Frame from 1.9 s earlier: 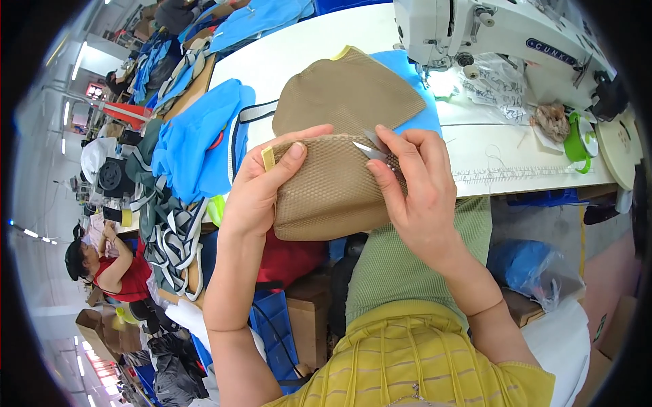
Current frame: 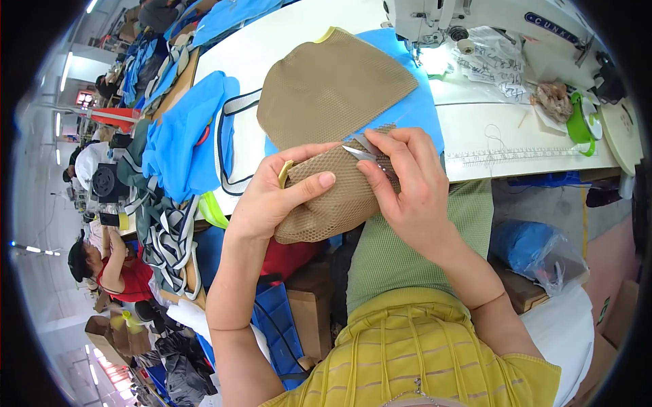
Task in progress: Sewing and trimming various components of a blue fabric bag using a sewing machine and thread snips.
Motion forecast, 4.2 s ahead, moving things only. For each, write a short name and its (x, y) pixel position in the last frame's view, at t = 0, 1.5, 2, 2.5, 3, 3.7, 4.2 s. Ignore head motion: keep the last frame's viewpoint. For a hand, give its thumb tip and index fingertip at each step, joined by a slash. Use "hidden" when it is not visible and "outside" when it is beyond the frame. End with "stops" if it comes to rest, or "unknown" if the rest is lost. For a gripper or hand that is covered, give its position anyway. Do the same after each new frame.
brown mesh fabric panel with yellow trim: (334, 198) (336, 199) (324, 206) (328, 193) (326, 197) (322, 196) (318, 195)
metal thread snips: (367, 154) (365, 153) (393, 185) (367, 171) (345, 165) (337, 159) (338, 159)
left hand: (335, 178)/(338, 147) (331, 179)/(339, 157) (314, 187)/(312, 171) (303, 185)/(297, 185) (304, 182)/(304, 181) (298, 175)/(300, 174) (295, 174)/(298, 174)
right hand: (366, 164)/(375, 137) (362, 168)/(370, 137) (362, 181)/(360, 152) (337, 198)/(359, 150) (346, 183)/(346, 134) (332, 177)/(338, 134) (340, 176)/(341, 134)

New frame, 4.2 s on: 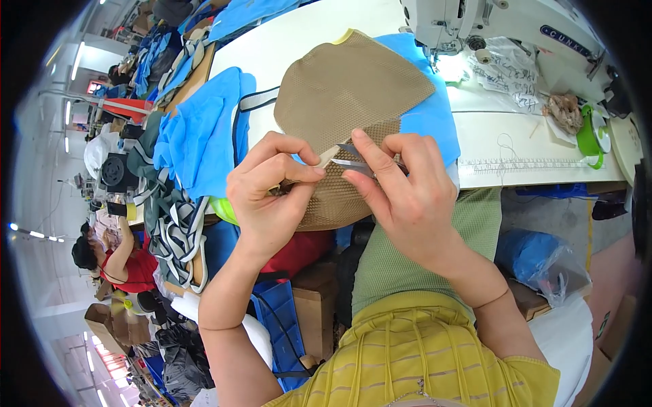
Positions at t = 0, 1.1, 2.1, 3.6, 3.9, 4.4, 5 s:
brown mesh fabric panel with yellow trim: (334, 195) (332, 204) (329, 198) (328, 186) (318, 153) (325, 155) (317, 116)
metal thread snips: (356, 161) (351, 166) (412, 155) (463, 120) (441, 128) (435, 121) (413, 145)
blue fabric piece: (433, 118) (433, 118) (433, 118) (433, 118) (433, 118) (433, 118) (360, 166)
left hand: (312, 173)/(316, 173) (318, 169)/(306, 162) (314, 176)/(304, 167) (287, 139)/(281, 130) (276, 74)/(261, 60) (348, 252)/(369, 207) (306, 164)/(323, 147)
right hand: (356, 177)/(360, 136) (338, 188)/(350, 144) (373, 176)/(378, 162) (435, 115)/(421, 129) (419, 120)/(408, 132) (417, 122)/(410, 130) (383, 139)/(393, 127)

